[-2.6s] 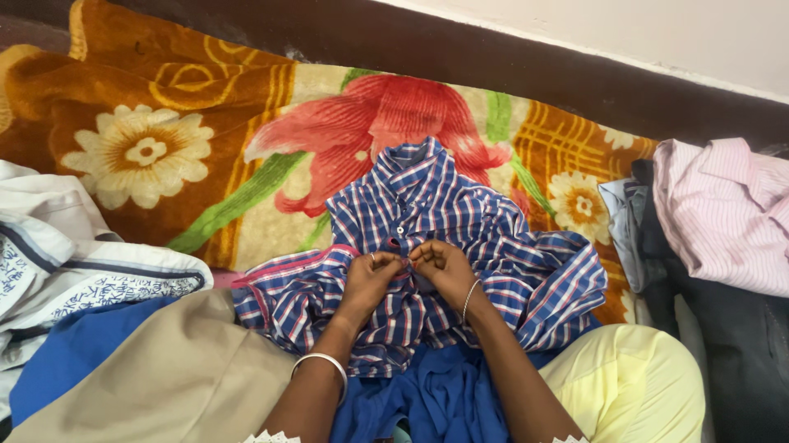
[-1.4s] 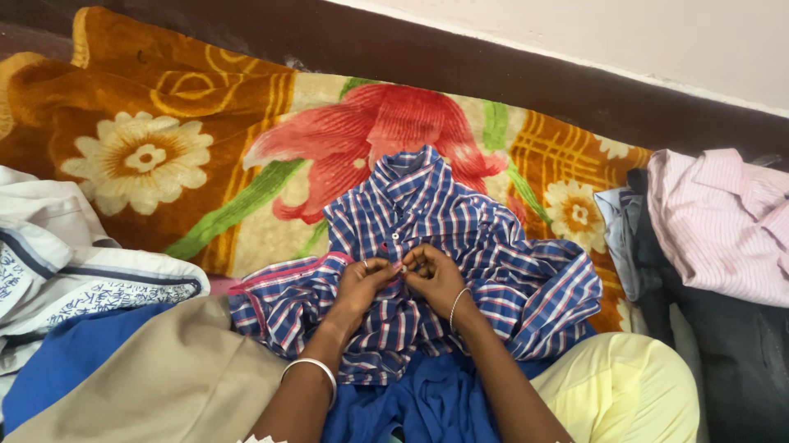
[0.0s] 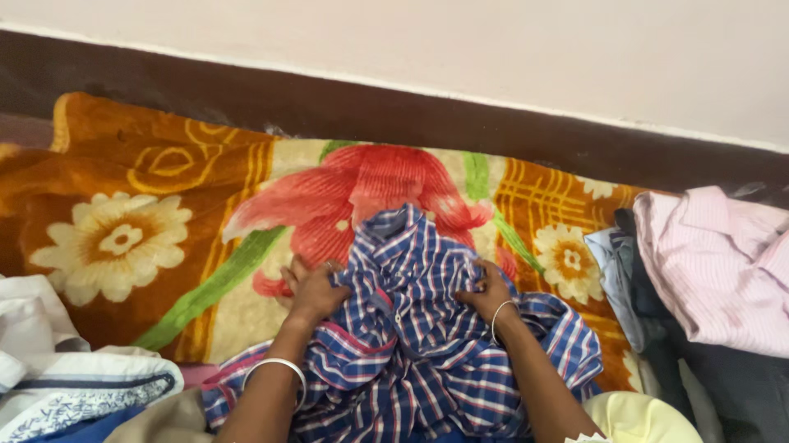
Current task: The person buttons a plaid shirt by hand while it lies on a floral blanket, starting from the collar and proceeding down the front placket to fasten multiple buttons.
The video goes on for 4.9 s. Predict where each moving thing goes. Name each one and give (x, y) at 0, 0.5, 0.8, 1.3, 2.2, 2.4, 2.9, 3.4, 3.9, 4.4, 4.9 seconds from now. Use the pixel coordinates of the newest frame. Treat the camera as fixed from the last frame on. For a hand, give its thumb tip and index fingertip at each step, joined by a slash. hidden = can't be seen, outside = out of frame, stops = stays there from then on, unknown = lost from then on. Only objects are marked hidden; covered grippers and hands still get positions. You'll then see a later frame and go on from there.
blue, white and red plaid shirt: (404, 335) (400, 345) (464, 348) hidden outside (411, 342) (389, 285) (391, 280) (395, 274) (392, 271) (394, 266)
left hand: (349, 294)/(336, 266) (269, 221)/(253, 195) outside unknown
right hand: (457, 297)/(476, 263) (516, 288)/(533, 274) outside unknown

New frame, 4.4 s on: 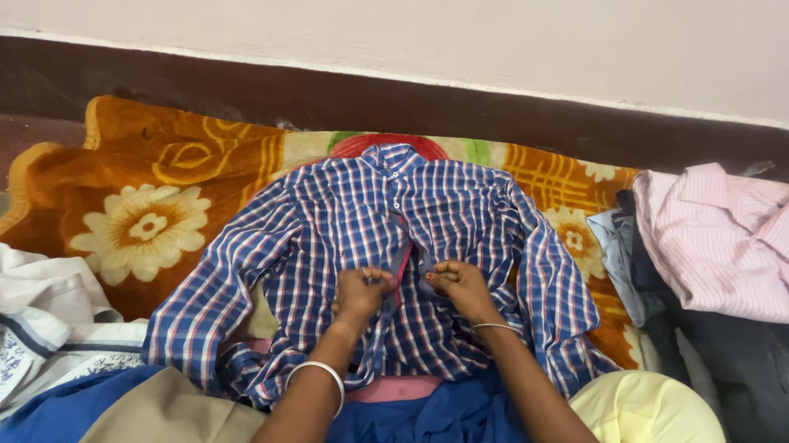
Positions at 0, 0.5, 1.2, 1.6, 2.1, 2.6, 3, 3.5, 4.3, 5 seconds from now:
left hand: (396, 282)/(391, 280) (400, 278)/(401, 273) (411, 281)/(414, 276) (412, 279)/(412, 276) (410, 280)/(410, 277) (407, 285)/(408, 282) (410, 285)/(409, 290) (407, 290)/(407, 292) (394, 289)/(392, 274) (375, 231)/(374, 227)
right hand: (429, 276)/(428, 273) (422, 282)/(425, 276) (420, 283)/(420, 279) (422, 284)/(422, 280) (431, 277)/(422, 280) (420, 288)/(417, 284) (412, 294)/(413, 292) (416, 292)/(413, 293) (447, 270)/(454, 252) (418, 276)/(423, 263)

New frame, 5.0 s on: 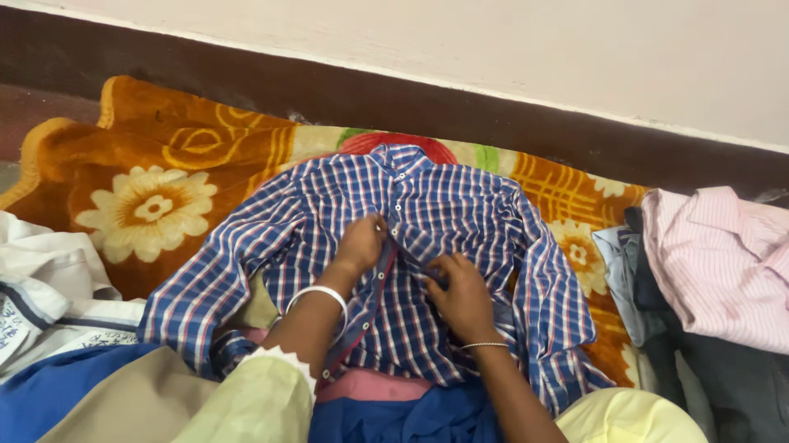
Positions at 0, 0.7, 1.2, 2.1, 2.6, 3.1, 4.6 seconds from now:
left hand: (385, 231)/(385, 227) (370, 288)/(372, 289) (379, 290)/(382, 285) (390, 291)/(393, 286) (395, 293)/(396, 287) (391, 290)/(384, 283) (389, 293)/(382, 288)
right hand: (426, 280)/(433, 268) (422, 294)/(422, 292) (424, 296)/(426, 295) (405, 288)/(405, 286) (407, 287)/(407, 284) (405, 291)/(401, 286) (409, 290)/(400, 292)

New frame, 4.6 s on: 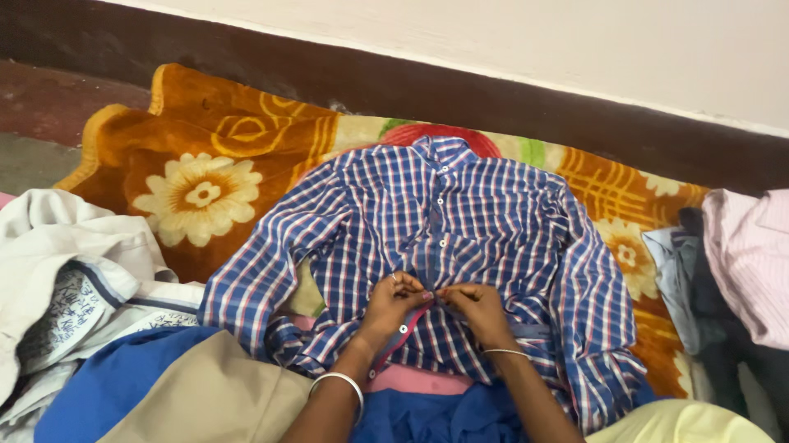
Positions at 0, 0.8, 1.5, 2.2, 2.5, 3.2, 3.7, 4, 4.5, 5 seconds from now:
left hand: (429, 295)/(422, 290) (433, 295)/(425, 292) (425, 294)/(409, 290) (424, 289)/(416, 275) (434, 301)/(419, 287) (415, 286)/(428, 286) (435, 296)/(434, 293) stops
right hand: (449, 293)/(439, 294) (437, 299)/(437, 297) (440, 295)/(436, 292) (471, 300)/(460, 288) (467, 307)/(464, 300) (433, 310)/(443, 298) (436, 304)/(445, 299) (448, 296)/(448, 291) stops

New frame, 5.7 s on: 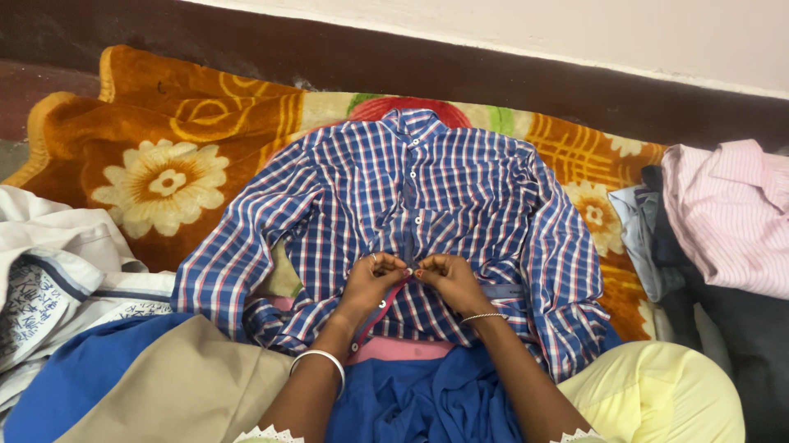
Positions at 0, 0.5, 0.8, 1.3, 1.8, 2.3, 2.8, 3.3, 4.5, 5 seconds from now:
left hand: (407, 272)/(406, 267) (406, 272)/(405, 266) (403, 272)/(403, 265) (403, 271)/(394, 261) (399, 272)/(384, 266) (403, 275)/(395, 272) (409, 247)/(394, 248) (400, 176)/(392, 176) (406, 269)/(406, 264) (403, 266)/(405, 261)
right hand: (418, 274)/(415, 272) (423, 265)/(416, 269) (412, 272)/(412, 271) (408, 273)/(412, 272) (414, 270)/(410, 270) (416, 269)/(412, 271) (438, 245)/(438, 245) (456, 235)/(459, 227) (421, 265)/(420, 257) (418, 267)/(419, 263)

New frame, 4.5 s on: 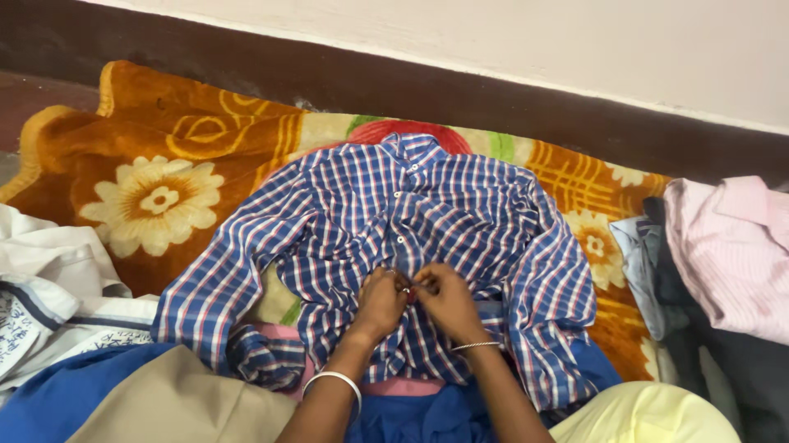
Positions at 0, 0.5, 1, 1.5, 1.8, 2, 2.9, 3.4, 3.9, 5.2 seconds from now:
right hand: (419, 290)/(419, 281) (416, 292)/(417, 287) (411, 293)/(411, 289) (415, 294)/(411, 287) (416, 294)/(412, 287) (414, 295)/(411, 290) (404, 299)/(412, 292) (405, 299)/(413, 294) (408, 290)/(416, 290) (413, 285)/(413, 289)

